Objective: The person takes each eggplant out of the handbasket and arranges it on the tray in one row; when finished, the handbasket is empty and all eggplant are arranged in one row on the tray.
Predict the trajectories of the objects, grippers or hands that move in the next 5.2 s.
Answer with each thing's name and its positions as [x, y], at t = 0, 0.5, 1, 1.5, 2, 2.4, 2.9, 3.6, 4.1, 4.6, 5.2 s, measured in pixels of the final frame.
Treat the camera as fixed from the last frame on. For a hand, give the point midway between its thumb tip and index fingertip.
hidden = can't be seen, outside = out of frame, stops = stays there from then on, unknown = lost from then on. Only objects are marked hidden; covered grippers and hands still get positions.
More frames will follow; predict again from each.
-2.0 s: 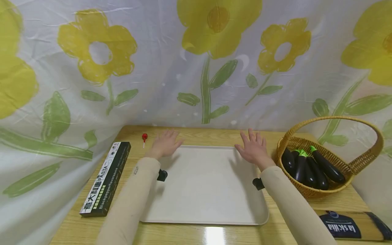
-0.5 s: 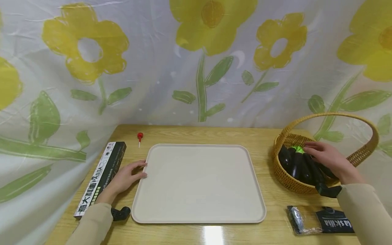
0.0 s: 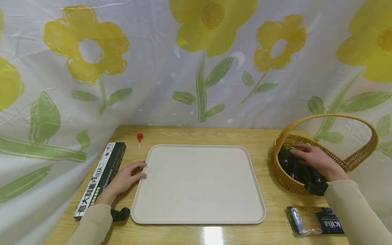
dark purple eggplant: [285, 159] [285, 160] [286, 161] [287, 161] [292, 160] [295, 172] [270, 183] [192, 180] [176, 172] [166, 173] [160, 173]
right hand: [285, 147] [280, 145] [275, 150] [277, 151] [281, 152] [284, 167] [259, 179] [184, 178] [168, 170] [160, 169] [154, 171]

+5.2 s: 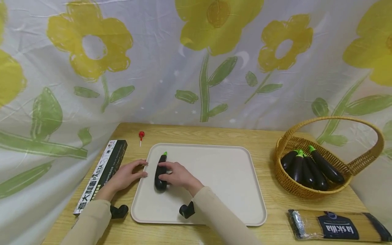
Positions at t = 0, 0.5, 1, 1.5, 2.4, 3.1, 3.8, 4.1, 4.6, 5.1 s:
dark purple eggplant: [326, 167] [326, 167] [326, 167] [326, 167] [326, 167] [326, 166] [325, 170] [323, 170] [313, 173] [289, 176]
right hand: [155, 170] [157, 171] [184, 184] [256, 173] [323, 151] [321, 157] [310, 160] [308, 160] [298, 162] [275, 167]

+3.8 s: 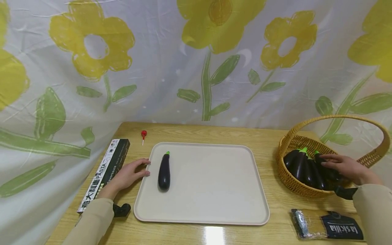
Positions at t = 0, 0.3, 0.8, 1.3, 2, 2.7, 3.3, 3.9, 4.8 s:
dark purple eggplant: [329, 169] [327, 170] [317, 173] [292, 176] [215, 180] [186, 175] [177, 174] [176, 173] [181, 173]
right hand: [313, 159] [311, 159] [302, 161] [277, 166] [206, 173] [178, 171] [170, 171] [171, 171] [256, 161]

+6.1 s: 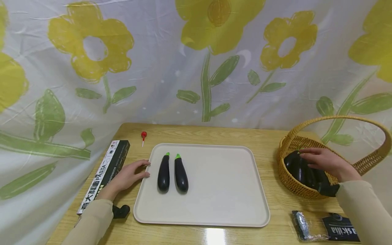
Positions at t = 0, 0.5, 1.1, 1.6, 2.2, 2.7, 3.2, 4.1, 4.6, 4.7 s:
dark purple eggplant: [299, 167] [304, 163] [303, 161] [312, 154] [312, 155] [309, 161] [298, 186] [217, 185] [201, 177] [200, 176]
right hand: [293, 152] [296, 149] [294, 149] [304, 141] [302, 144] [297, 150] [281, 177] [206, 179] [192, 171] [190, 170]

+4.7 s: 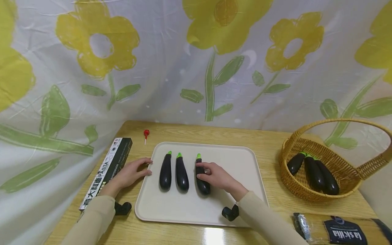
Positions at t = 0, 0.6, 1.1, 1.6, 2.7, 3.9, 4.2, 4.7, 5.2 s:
dark purple eggplant: [202, 176] [194, 173] [190, 172] [189, 172] [191, 173] stops
right hand: [192, 170] [186, 170] [184, 172] [182, 172] [184, 172] [225, 167] [265, 159] [305, 145] [306, 146]

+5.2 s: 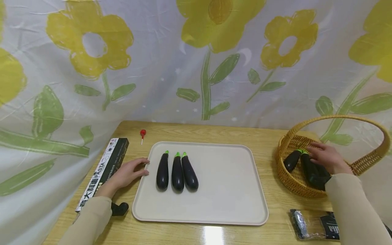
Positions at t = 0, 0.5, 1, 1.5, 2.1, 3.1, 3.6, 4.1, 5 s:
dark purple eggplant: [292, 161] [292, 161] [290, 159] [291, 160] [295, 162] [302, 160] [291, 167] [272, 174] [218, 173]
right hand: [302, 144] [295, 145] [288, 149] [284, 151] [285, 151] [291, 154] [283, 158] [261, 165] [208, 169]

